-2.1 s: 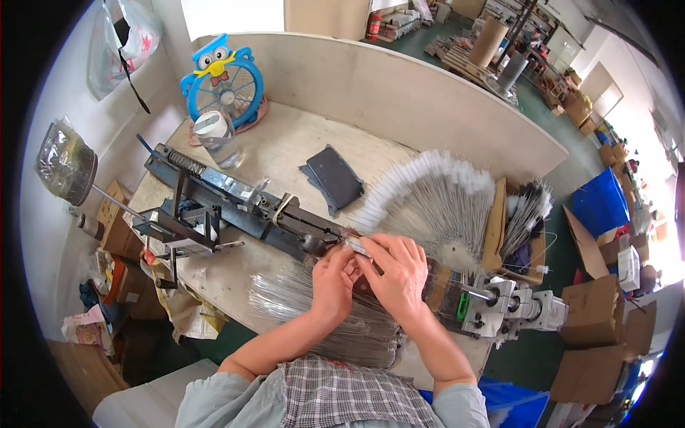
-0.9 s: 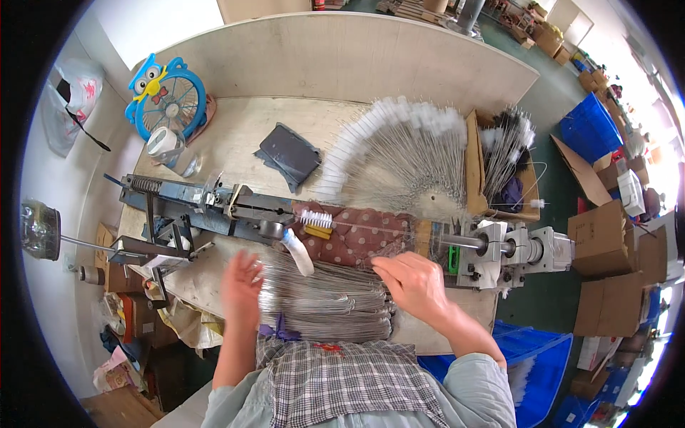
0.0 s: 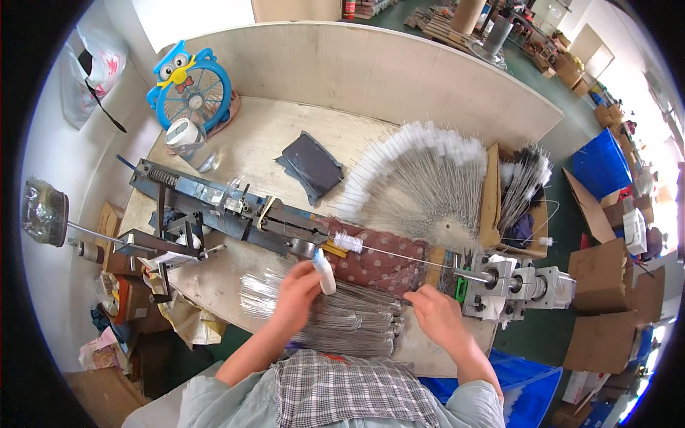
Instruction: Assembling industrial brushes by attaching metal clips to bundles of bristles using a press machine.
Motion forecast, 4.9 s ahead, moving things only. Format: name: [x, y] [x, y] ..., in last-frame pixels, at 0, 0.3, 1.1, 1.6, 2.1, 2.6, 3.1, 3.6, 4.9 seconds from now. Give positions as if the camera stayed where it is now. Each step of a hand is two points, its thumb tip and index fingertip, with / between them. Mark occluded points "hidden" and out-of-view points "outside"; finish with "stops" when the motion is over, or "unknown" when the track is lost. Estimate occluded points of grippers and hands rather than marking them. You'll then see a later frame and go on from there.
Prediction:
white-wrapped clamp lever handle: [324, 272] [300, 267] [264, 256] [264, 256] [320, 269] [313, 260] [312, 267] [312, 267] hidden
small yellow bristle comb: [335, 250] [335, 250] [335, 250] [335, 250] [335, 250] [335, 250] [329, 258] [357, 274] [340, 230]
wire-stem brush with white bristles: hidden hidden [408, 206] [334, 242] [351, 244] [369, 246] [369, 246] [369, 246] [336, 236]
left hand: [317, 272]/[320, 261] [291, 243]/[313, 262] [403, 260]/[405, 256] [356, 270]/[353, 265] [326, 264]/[309, 275] [333, 267]/[327, 263] [219, 254]/[230, 257] [212, 256]/[218, 257] [331, 241]/[341, 245]
right hand: [415, 306]/[407, 297] [422, 305]/[418, 296] [454, 249]/[454, 238] [350, 251]/[356, 246] [323, 239]/[328, 236] [361, 282]/[356, 275] [336, 259]/[341, 248] [371, 282]/[374, 273] [348, 239]/[351, 229]

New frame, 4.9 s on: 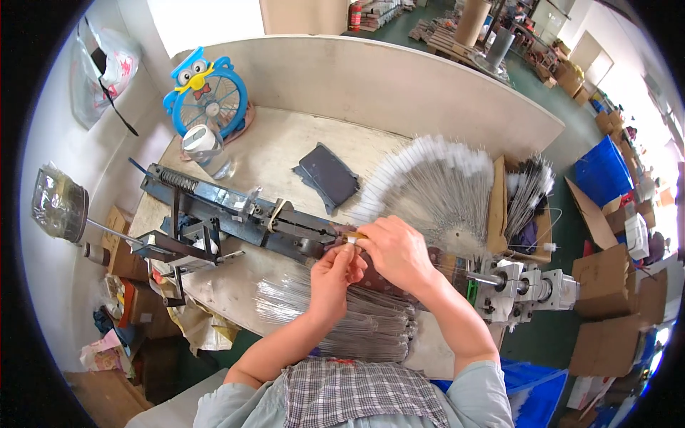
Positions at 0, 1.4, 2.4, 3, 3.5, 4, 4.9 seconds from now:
small yellow bristle comb: [356, 235] [350, 237] [355, 235] [352, 237] [355, 236] [354, 241] [353, 250]
wire-stem brush with white bristles: [352, 241] [349, 244] [353, 243] [353, 244] [354, 243] [391, 254] [391, 254]
left hand: [346, 246]/[355, 251] [349, 248]/[352, 242] [352, 250]/[352, 243] [344, 245]/[349, 244] [349, 248]/[350, 245] [311, 244]/[346, 244] [152, 282]/[161, 283]
right hand: [362, 244]/[366, 235] [366, 255]/[361, 239] [368, 256]/[368, 242] [361, 255]/[364, 239] [366, 254]/[371, 243] [377, 262]/[378, 252] [395, 310]/[398, 310]

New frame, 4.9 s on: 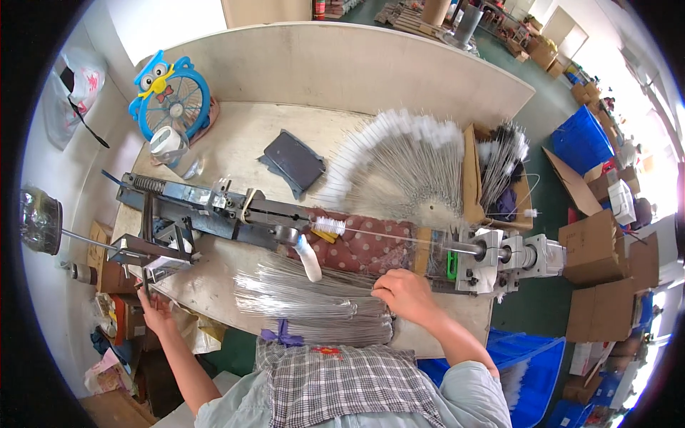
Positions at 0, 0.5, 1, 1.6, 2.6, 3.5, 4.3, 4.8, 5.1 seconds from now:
white-wrapped clamp lever handle: [308, 258] [308, 258] [302, 261] [258, 246] [258, 246] [297, 248] stops
small yellow bristle comb: [324, 234] [324, 234] [324, 234] [324, 234] hidden [319, 229] [326, 256] [357, 229] [371, 242]
wire-stem brush with white bristles: hidden hidden hidden [463, 139] [296, 216] [342, 227] stops
left hand: [139, 291]/[147, 291] [234, 273]/[242, 268] [299, 232]/[318, 245] [392, 276]/[388, 273] [258, 251]/[277, 262] [312, 255]/[306, 250] [200, 258]/[206, 258] [340, 238]/[348, 237] [356, 235]/[361, 233]
right hand: [376, 291]/[379, 290] [389, 283]/[388, 279] [399, 291]/[393, 279] [460, 230]/[458, 218] [307, 223]/[309, 220] [329, 258]/[325, 246] [337, 260]/[333, 250] [370, 235]/[370, 225] [382, 246]/[383, 235]

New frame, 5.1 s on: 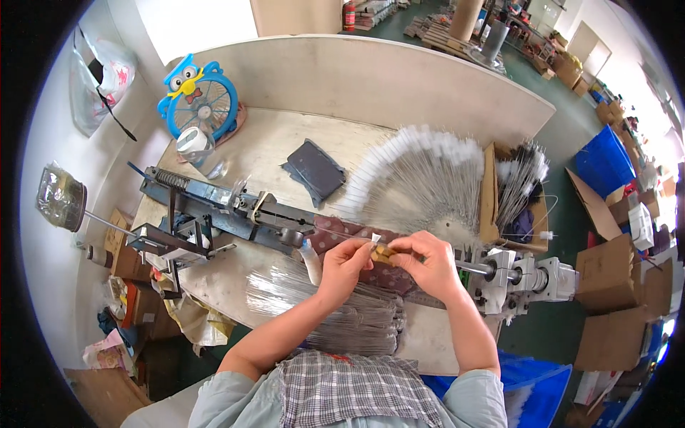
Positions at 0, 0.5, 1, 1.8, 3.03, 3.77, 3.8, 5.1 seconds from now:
small yellow bristle comb: [382, 255] [343, 226] [350, 233] [337, 229] hidden hidden hidden [337, 242]
wire-stem brush with white bristles: [345, 234] [336, 229] [333, 231] [331, 233] [325, 232] [325, 233] [363, 244] [363, 244]
left hand: [369, 247]/[374, 246] [332, 236]/[340, 240] [314, 231]/[340, 235] [333, 237]/[336, 230] [333, 239]/[334, 234] [320, 233]/[334, 229] [314, 231]/[333, 229] [158, 279]/[167, 278]
right hand: [393, 259]/[395, 249] [350, 229]/[353, 222] [345, 239]/[350, 222] [347, 247]/[346, 231] [349, 246]/[346, 227] [357, 248]/[358, 232] [360, 248]/[361, 233] [399, 298]/[399, 297]

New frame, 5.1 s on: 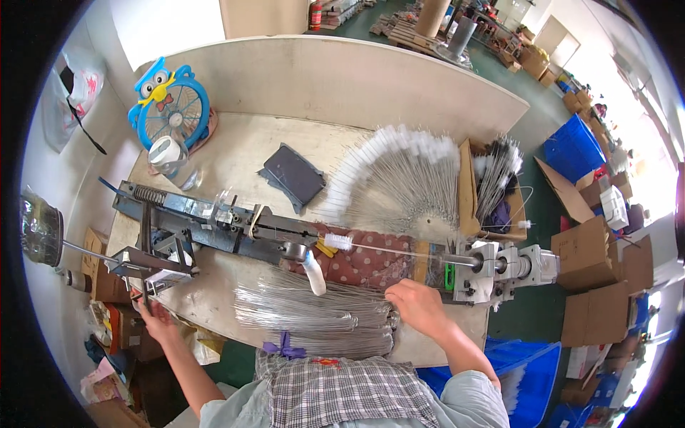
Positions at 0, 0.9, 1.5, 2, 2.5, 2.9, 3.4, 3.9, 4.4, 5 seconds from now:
white-wrapped clamp lever handle: [314, 273] [251, 263] [306, 271] [306, 271] [237, 259] [233, 256] [314, 273] [305, 269] stops
small yellow bristle comb: [325, 248] [325, 248] [325, 248] [325, 248] [325, 248] [325, 248] [325, 248] [325, 248] [322, 246] [347, 268]
wire-stem brush with white bristles: hidden hidden [384, 215] [366, 250] [301, 236] [312, 239] [326, 241] [343, 245] stops
left hand: [140, 301]/[149, 299] [242, 253]/[268, 271] [403, 270]/[404, 256] [358, 300]/[359, 294] [245, 257]/[264, 264] [238, 253]/[257, 262] [319, 267]/[314, 281] [318, 271]/[315, 264] [223, 273]/[228, 273] [204, 273]/[210, 274]
right hand: [390, 297]/[389, 296] [418, 295]/[412, 285] [443, 239]/[442, 232] [372, 255]/[373, 249] [312, 244]/[315, 240] [314, 241]/[322, 238] [314, 240]/[323, 236] [352, 272]/[348, 264] [326, 256]/[324, 235] [359, 272]/[357, 260]

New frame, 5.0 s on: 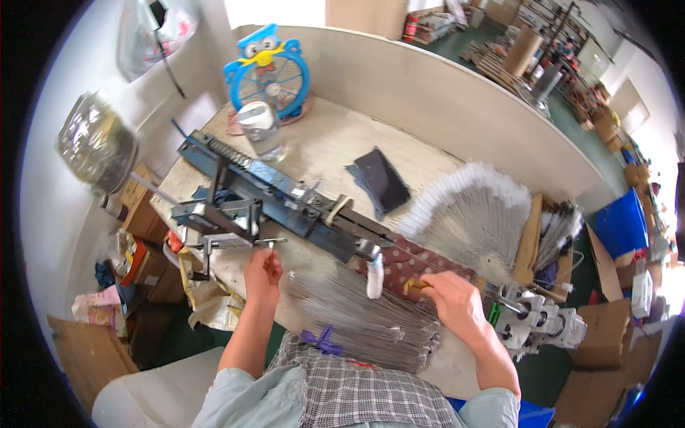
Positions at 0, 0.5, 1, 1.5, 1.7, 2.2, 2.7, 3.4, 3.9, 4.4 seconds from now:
small yellow bristle comb: [415, 285] [446, 275] [438, 266] [412, 260] [415, 254] [409, 251] [403, 248] [406, 247] [403, 255] [400, 263]
wire-stem brush with white bristles: [423, 258] [423, 258] [423, 258] [407, 253] [409, 251] [405, 251] stops
left hand: [264, 247]/[269, 250] [427, 274]/[431, 275] [397, 256]/[402, 259] [398, 257]/[407, 268] [387, 246]/[406, 255] [390, 254]/[395, 255] [394, 256]/[397, 256] [397, 258]/[401, 252] [393, 253]/[401, 249] [371, 249]/[398, 253]
right hand: [425, 291]/[426, 280] [454, 279]/[455, 269] [449, 271]/[453, 262] [416, 253]/[414, 251] [414, 255]/[419, 246] [409, 264]/[411, 251] [411, 269]/[411, 254] [415, 269]/[418, 256] [421, 271]/[426, 253] [429, 279]/[432, 267]

